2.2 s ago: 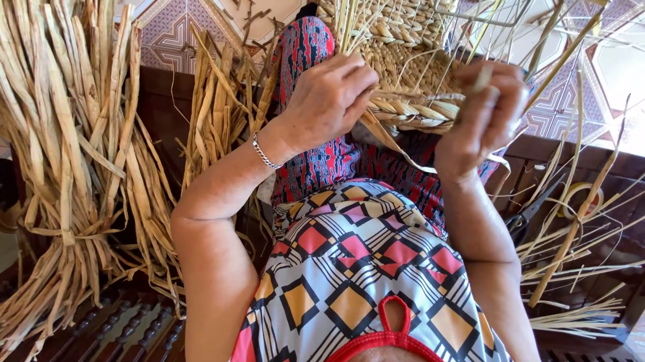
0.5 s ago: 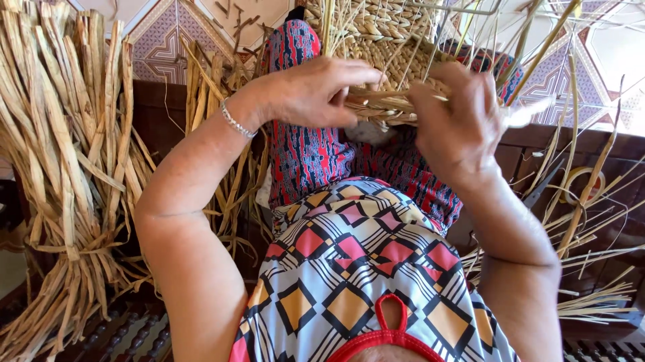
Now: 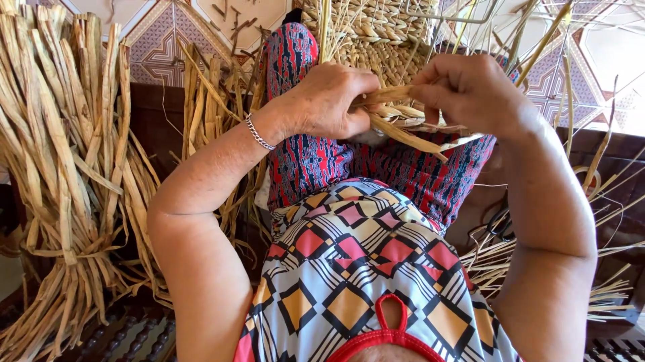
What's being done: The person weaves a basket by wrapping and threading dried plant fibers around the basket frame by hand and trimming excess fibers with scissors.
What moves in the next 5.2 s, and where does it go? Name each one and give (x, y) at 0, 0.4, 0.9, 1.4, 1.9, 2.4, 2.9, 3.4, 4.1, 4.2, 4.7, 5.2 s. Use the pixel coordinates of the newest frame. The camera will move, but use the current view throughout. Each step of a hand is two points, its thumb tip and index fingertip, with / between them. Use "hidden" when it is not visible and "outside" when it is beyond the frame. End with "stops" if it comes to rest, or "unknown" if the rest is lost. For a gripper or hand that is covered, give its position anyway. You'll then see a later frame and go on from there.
partly woven fiber basket: (388, 65) (388, 63) (392, 66) (371, 65) (380, 64) (356, 71) (366, 73) (366, 73) (366, 73) (366, 73) (372, 78) (372, 80)
long thick dried fiber strand: hidden hidden hidden hidden hidden (200, 87) (275, 90) (290, 112) (571, 148) (553, 146) (479, 138) (476, 124)
left hand: (365, 113)/(361, 105) (373, 91)/(370, 76) (363, 84)/(358, 72) (358, 72)/(362, 40) (196, 69)/(185, 79) (203, 110)/(196, 101) (248, 149)/(249, 144) (284, 191)/(302, 181) (215, 106)/(198, 90) (280, 102)/(272, 97) (338, 110)/(334, 106) (343, 131)/(342, 113)
right hand: (414, 91)/(416, 89) (415, 104)/(421, 102) (381, 101)/(413, 108) (459, 109)/(475, 112) (475, 114)/(492, 100) (447, 124)/(448, 117) (320, 117)/(305, 90) (309, 83)/(286, 45) (468, 85)/(455, 78) (457, 90)/(450, 84) (419, 104)/(422, 95) (365, 116)/(392, 112)

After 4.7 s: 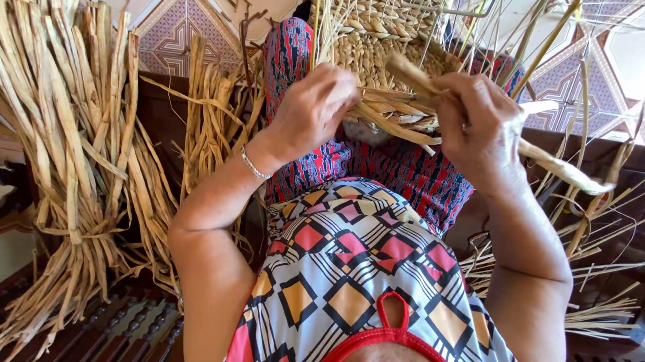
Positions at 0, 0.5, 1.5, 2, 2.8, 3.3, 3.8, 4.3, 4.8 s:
partly woven fiber basket: (393, 65) (393, 68) (414, 68) (415, 63) (411, 68) (420, 71) (425, 73) (425, 75) (412, 69)
long thick dried fiber strand: (499, 131) (497, 116) (502, 125) (507, 125) (486, 117) (505, 123) (545, 143) (428, 41) (430, 40)
left hand: (357, 98)/(353, 94) (360, 119)/(360, 100) (385, 83)/(393, 86) (382, 125)/(409, 89) (393, 117)/(381, 116) (408, 82)/(422, 43) (411, 123)/(436, 94) (412, 81)/(413, 49) (431, 96)/(409, 95)
right hand: (439, 95)/(443, 85) (383, 105)/(411, 102) (420, 137)/(436, 125) (431, 107)/(433, 90) (429, 102)/(455, 108) (456, 138)/(487, 119) (508, 137)/(534, 139) (435, 120)/(437, 109) (442, 71)/(442, 36)

